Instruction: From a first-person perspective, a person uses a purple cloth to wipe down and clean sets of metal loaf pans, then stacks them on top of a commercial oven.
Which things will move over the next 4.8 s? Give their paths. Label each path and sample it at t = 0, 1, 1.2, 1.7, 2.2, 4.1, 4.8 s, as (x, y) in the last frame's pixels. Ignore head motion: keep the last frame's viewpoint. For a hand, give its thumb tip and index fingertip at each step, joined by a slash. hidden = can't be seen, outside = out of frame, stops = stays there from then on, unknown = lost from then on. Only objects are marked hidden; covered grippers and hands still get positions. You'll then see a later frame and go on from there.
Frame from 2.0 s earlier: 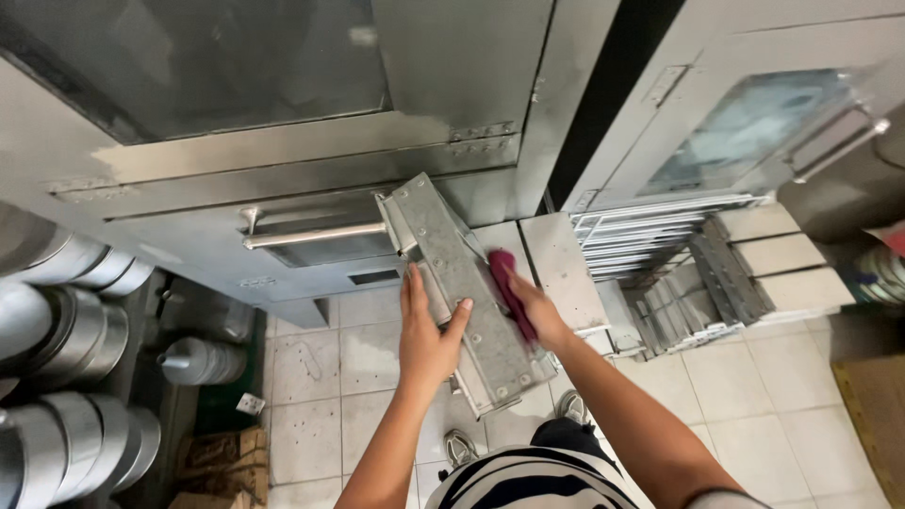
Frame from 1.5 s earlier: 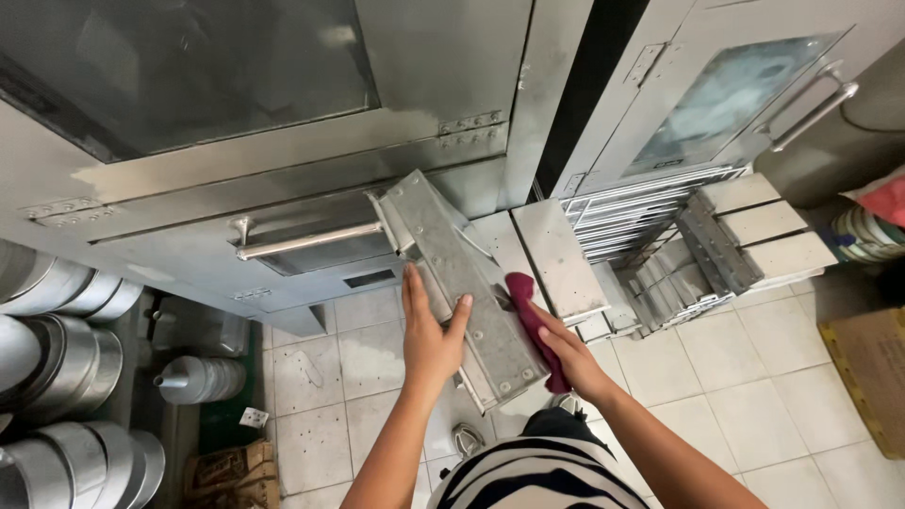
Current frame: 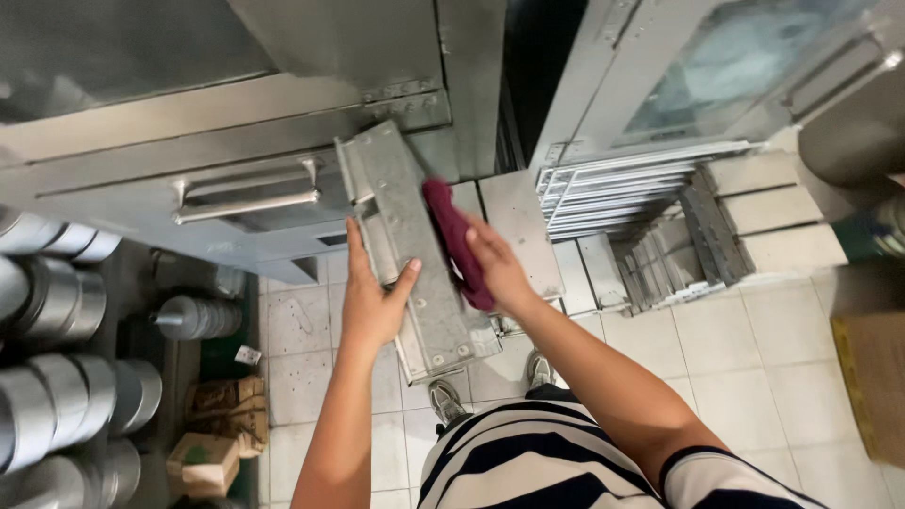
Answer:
purple cloth: (455, 243) (423, 207) (442, 259) (433, 250) (519, 305) (517, 352) (560, 342)
set of three metal loaf pans: (414, 254) (394, 283) (380, 284) (384, 282) (412, 264) hidden (442, 299)
left hand: (415, 266)/(348, 224) (399, 243)/(389, 221) (394, 248)/(383, 223) (382, 247)/(383, 219) (419, 297)/(413, 271) unknown
right hand: (468, 243)/(454, 226) (424, 255)/(419, 245) (436, 317)/(425, 299) (433, 290)/(415, 270) (524, 300)/(514, 281) (521, 358)/(528, 352) (572, 364)/(567, 366)

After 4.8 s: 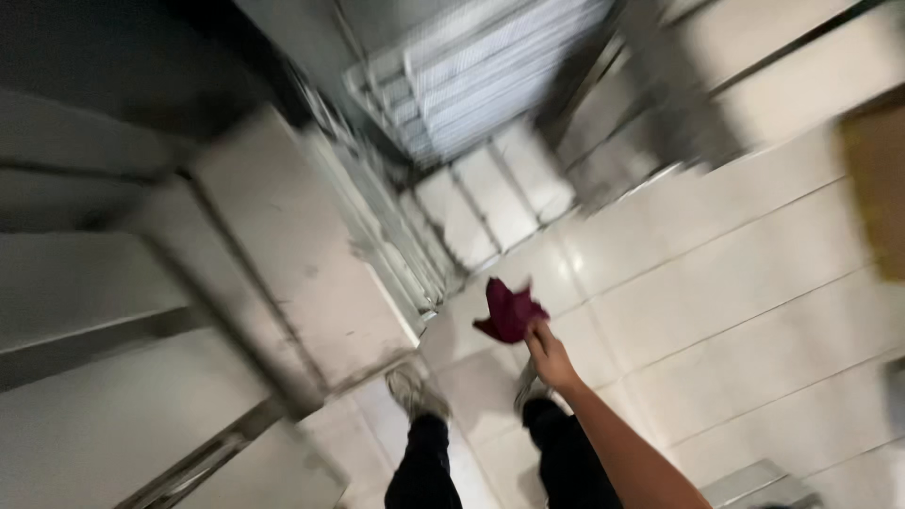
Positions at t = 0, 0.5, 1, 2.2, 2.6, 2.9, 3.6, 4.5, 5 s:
purple cloth: (509, 311) outside hidden hidden hidden hidden hidden hidden (458, 187)
set of three metal loaf pans: (120, 410) (120, 410) (120, 410) (120, 410) (120, 410) (120, 410) (120, 410) (97, 295) (369, 211)
right hand: (530, 342)/(526, 341) outside unknown

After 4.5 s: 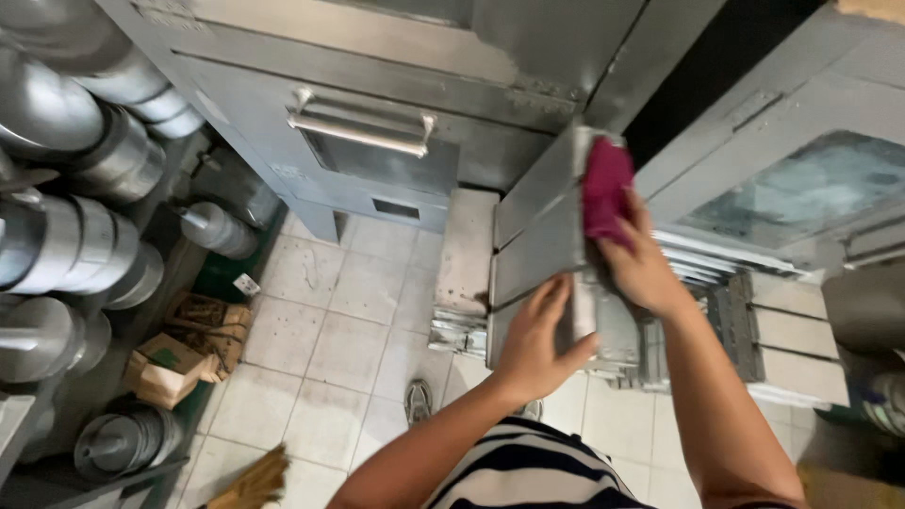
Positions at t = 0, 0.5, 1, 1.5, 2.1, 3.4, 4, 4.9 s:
purple cloth: (607, 191) (710, 301) (624, 276) (669, 263) (599, 248) (548, 280) (579, 297) (516, 302)
set of three metal loaf pans: (559, 247) (611, 278) (546, 279) (542, 273) (532, 280) (538, 273) (525, 279) (555, 266)
left hand: (601, 346)/(573, 281) (534, 324)/(503, 316) (504, 354)/(466, 339) (499, 336)/(458, 310) (504, 347)/(465, 313) (465, 308)/(461, 310) (461, 311)/(456, 304) (472, 306)/(469, 306)
right hand: (600, 242)/(613, 206) (697, 301)/(658, 302) (621, 282)/(596, 294) (615, 300)/(617, 290) (547, 289)/(563, 251) (505, 326)/(507, 291) (530, 312)/(554, 282) (492, 351)/(486, 317)

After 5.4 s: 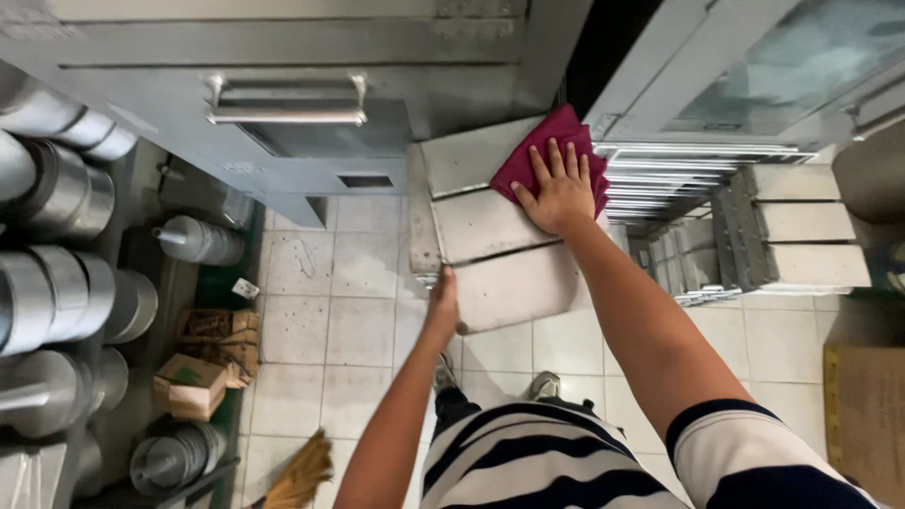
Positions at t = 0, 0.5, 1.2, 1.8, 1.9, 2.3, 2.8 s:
purple cloth: (554, 163) (492, 156) (712, 354) (774, 418) (769, 415) outside outside
set of three metal loaf pans: (502, 226) (517, 223) (540, 233) (688, 243) (713, 239) outside outside
left hand: (448, 273)/(449, 270) (448, 273)/(443, 270) (504, 306)/(490, 290) (679, 362)/(630, 323) (717, 374)/(646, 319) (805, 355)/(788, 288) outside
right hand: (507, 191)/(529, 152) (447, 196)/(449, 166) (737, 338)/(736, 322) (791, 353)/(746, 338) (796, 356)/(753, 345) outside outside

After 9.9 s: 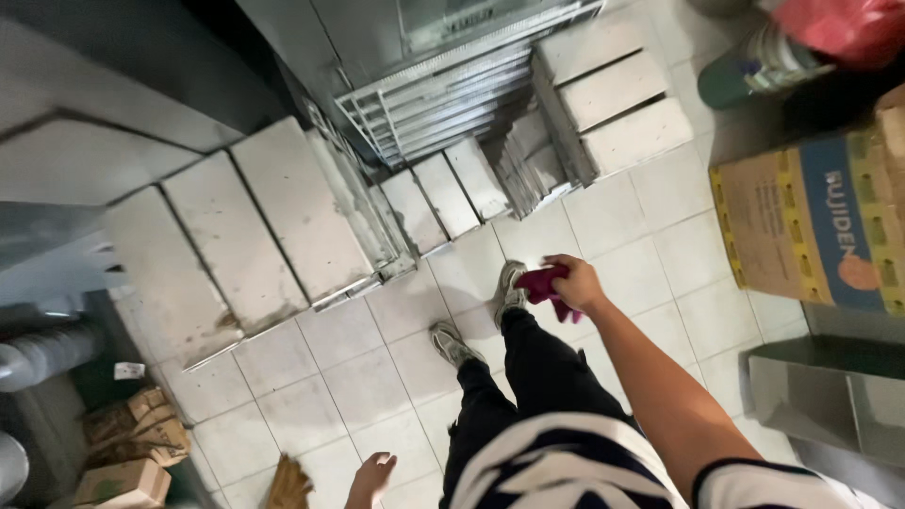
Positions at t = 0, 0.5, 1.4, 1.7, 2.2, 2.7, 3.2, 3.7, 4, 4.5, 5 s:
purple cloth: (547, 288) (490, 273) (458, 245) (461, 248) (492, 264) (584, 314) (591, 366) (399, 375) (474, 329) (538, 244) (316, 244)
set of three metal loaf pans: (443, 195) (443, 195) (442, 196) (443, 190) (471, 209) (527, 254) (525, 245) (273, 313) (239, 311) (232, 288) (198, 299)
left hand: (401, 457)/(394, 457) (459, 366)/(454, 358) (477, 355)/(474, 349) (478, 357)/(476, 351) (483, 368)/(481, 362) (470, 367)/(452, 356) (458, 395)/(410, 344) (259, 412)/(192, 394) (192, 408)/(163, 389) (200, 394)/(169, 384) (129, 457)/(134, 427)
right hand: (560, 290)/(541, 267) (483, 256)/(484, 254) (467, 224)/(466, 230) (469, 229)/(473, 233) (495, 243)/(514, 244) (575, 286)/(595, 271) (615, 320)/(610, 314) (361, 347)/(386, 336) (423, 318)/(444, 307) (535, 205)/(516, 218) (324, 278)/(326, 255)

